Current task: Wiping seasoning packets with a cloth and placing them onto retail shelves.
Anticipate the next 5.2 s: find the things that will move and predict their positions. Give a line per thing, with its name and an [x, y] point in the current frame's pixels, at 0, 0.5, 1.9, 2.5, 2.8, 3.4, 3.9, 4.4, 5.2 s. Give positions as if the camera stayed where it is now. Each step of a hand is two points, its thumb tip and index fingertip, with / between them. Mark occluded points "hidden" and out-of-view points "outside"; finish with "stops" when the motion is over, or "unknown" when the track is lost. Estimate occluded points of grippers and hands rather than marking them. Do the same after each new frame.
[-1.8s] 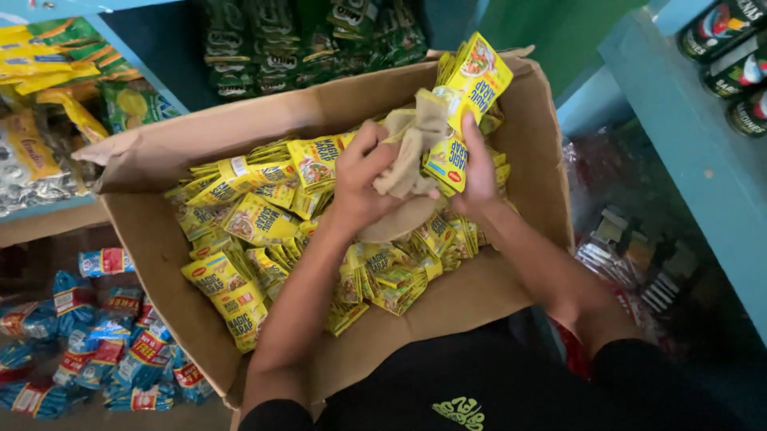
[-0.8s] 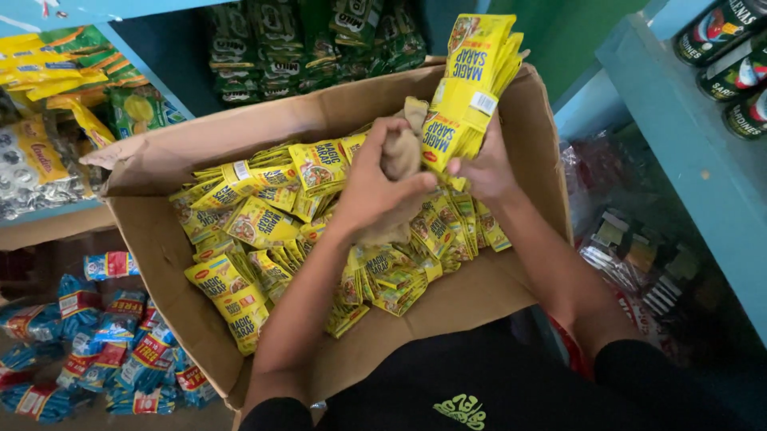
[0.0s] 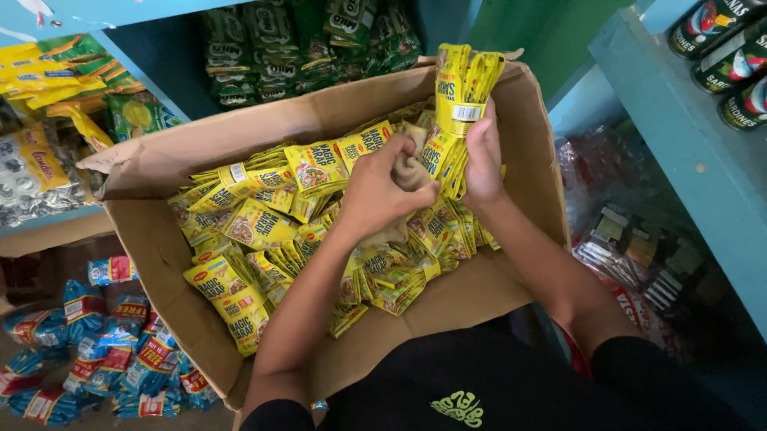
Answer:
beige cloth: [409, 171] [410, 171] [390, 154] [367, 174] [379, 141] [354, 134] [432, 148] [399, 150] [369, 151]
bundle of yellow seasoning packets: [460, 117] [467, 116] [441, 125] [443, 127] [405, 206] [399, 199] [488, 110] [458, 120] [459, 134]
left hand: [432, 189]/[413, 157] [452, 199]/[419, 141] [431, 181]/[419, 131] [443, 216]/[413, 113] [371, 160]/[380, 104] [326, 135]/[365, 140] [463, 186]/[449, 133] [410, 153]/[412, 142] [365, 149]/[389, 161]
right hand: [488, 124]/[469, 84] [510, 105]/[461, 80] [463, 117]/[423, 104] [467, 120]/[409, 110] [405, 192]/[385, 181] [392, 195]/[371, 170] [518, 114]/[459, 98] [474, 132]/[457, 114] [504, 112]/[451, 108]

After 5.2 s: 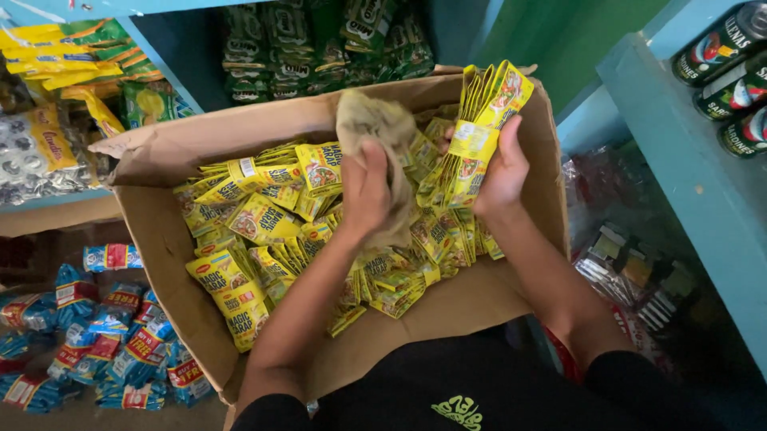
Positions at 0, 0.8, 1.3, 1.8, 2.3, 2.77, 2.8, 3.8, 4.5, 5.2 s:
beige cloth: [386, 150] [385, 157] [346, 152] [356, 166] [348, 204] [356, 202] [358, 202] [386, 199] [400, 169] [435, 169]
bundle of yellow seasoning packets: [476, 139] [434, 198] [405, 207] [421, 191] [418, 210] [415, 210] [417, 210] [447, 142] [455, 132] [485, 122]
left hand: [384, 147]/[405, 161] [425, 174]/[414, 155] [377, 149]/[378, 155] [382, 148]/[385, 148] [355, 191]/[361, 194] [345, 190]/[372, 183] [341, 190]/[373, 181] [442, 172]/[415, 144] [456, 178]/[431, 129] [465, 188]/[433, 135]
right hand: [523, 120]/[470, 113] [441, 143]/[401, 167] [404, 213]/[371, 198] [425, 179]/[390, 172] [425, 206]/[383, 202] [425, 199]/[381, 211] [425, 199]/[380, 211] [457, 154]/[412, 160] [446, 131]/[406, 133] [501, 152]/[478, 120]

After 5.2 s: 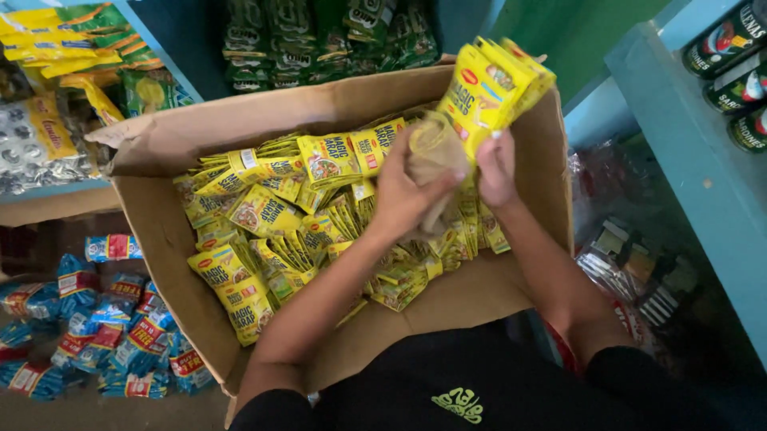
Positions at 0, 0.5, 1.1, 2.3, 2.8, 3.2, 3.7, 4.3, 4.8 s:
beige cloth: [435, 162] [392, 161] [451, 170] [456, 160] [366, 166] [375, 160] [419, 177] [372, 152] [368, 156]
bundle of yellow seasoning packets: [485, 114] [453, 134] [481, 133] [503, 117] [431, 180] [439, 165] [481, 121] [469, 127] [417, 207]
left hand: [465, 180]/[433, 127] [378, 131]/[391, 140] [472, 183]/[444, 144] [478, 180]/[449, 168] [373, 159]/[399, 147] [352, 134]/[391, 127] [468, 195]/[441, 174] [409, 149]/[404, 122] [396, 139]/[394, 160]
right hand: [502, 144]/[478, 111] [487, 135]/[449, 120] [511, 157]/[475, 127] [542, 113]/[515, 94] [442, 184]/[424, 160] [474, 151]/[443, 148] [548, 112]/[508, 83] [482, 137]/[451, 112] [419, 210]/[402, 211]

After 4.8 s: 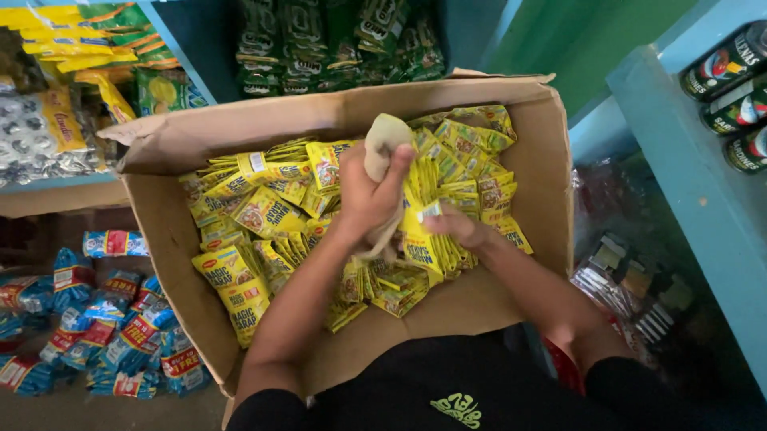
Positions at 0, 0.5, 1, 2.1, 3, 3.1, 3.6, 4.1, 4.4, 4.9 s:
beige cloth: [385, 162] [403, 150] [420, 203] [463, 148] [460, 163] [463, 153] [437, 171] [429, 190] [433, 163] [419, 152]
bundle of yellow seasoning packets: [425, 215] [455, 166] [493, 141] [460, 164] [525, 121] [523, 124] [480, 146] [496, 141] [500, 126] [481, 143]
left hand: [414, 146]/[409, 166] [451, 156]/[421, 115] [475, 187]/[461, 164] [460, 182]/[471, 130] [512, 220]/[489, 160] [510, 223]/[487, 159] [441, 170]/[449, 131] [478, 201]/[464, 145] [479, 187]/[435, 131] [473, 198]/[445, 152]
right hand: [428, 218]/[410, 219] [464, 156]/[437, 142] [534, 151]/[475, 105] [442, 173]/[428, 159] [556, 127]/[526, 99] [553, 126]/[516, 98] [504, 161]/[485, 137] [542, 141]/[526, 95] [520, 130]/[492, 112] [486, 178]/[459, 149]

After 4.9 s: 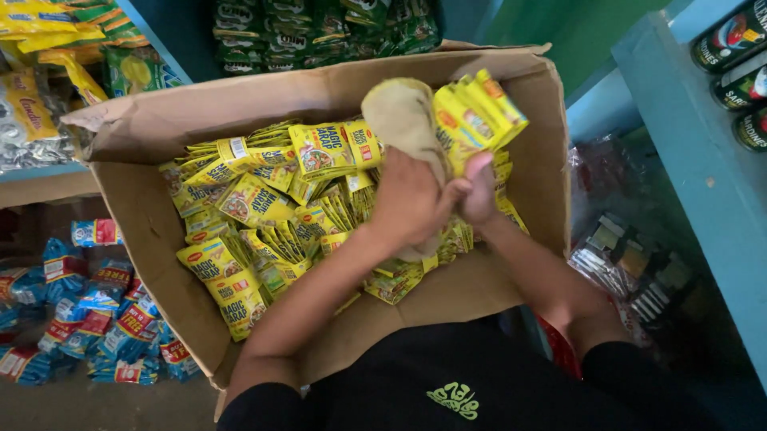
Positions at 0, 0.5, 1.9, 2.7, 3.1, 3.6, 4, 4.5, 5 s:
beige cloth: [407, 138] [454, 149] [396, 118] [419, 167] [424, 164] [399, 146] [375, 159] [342, 168] [361, 145]
bundle of yellow seasoning packets: [473, 126] [490, 113] [457, 129] [485, 119] [503, 131] [490, 109] [462, 128] [443, 151] [451, 145]
left hand: [466, 186]/[436, 137] [507, 213]/[474, 149] [467, 177]/[437, 131] [472, 177]/[434, 135] [474, 188]/[445, 130] [437, 163]/[405, 121] [423, 158]/[398, 107] [392, 191]/[348, 120] [421, 181]/[389, 117]
right hand: [479, 163]/[451, 132] [473, 175]/[442, 148] [473, 155]/[437, 141] [521, 110]/[472, 95] [533, 131]/[487, 91] [531, 115]/[506, 69] [485, 148]/[515, 86] [459, 198]/[495, 111] [479, 152]/[491, 109]

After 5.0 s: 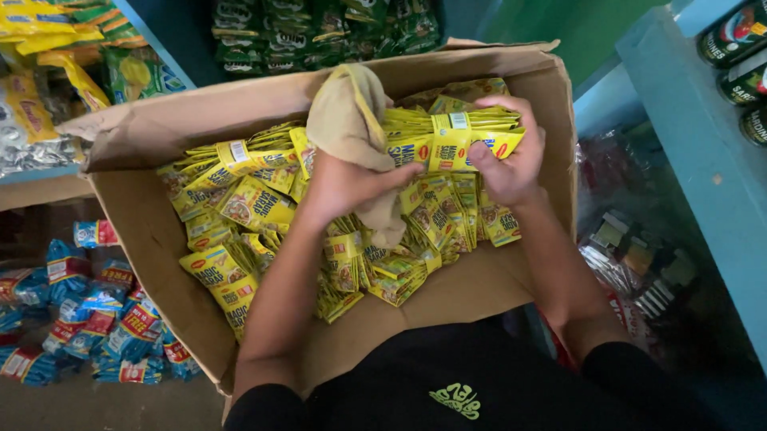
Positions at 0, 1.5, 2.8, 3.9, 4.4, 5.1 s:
beige cloth: [356, 141] [387, 161] [362, 158] [392, 171] [351, 131] [339, 128]
bundle of yellow seasoning packets: [446, 140] [444, 133] [462, 113] [427, 164] [412, 171] [411, 179]
left hand: [416, 177]/[384, 113] [415, 131]/[415, 108] [437, 184]/[403, 120] [457, 180]/[432, 138] [354, 122]/[377, 105] [354, 112]/[356, 104]
right hand: [474, 148]/[486, 104] [444, 134]/[465, 108] [497, 138]/[491, 106] [425, 180]/[405, 165] [397, 224]/[421, 134] [408, 224]/[410, 143]

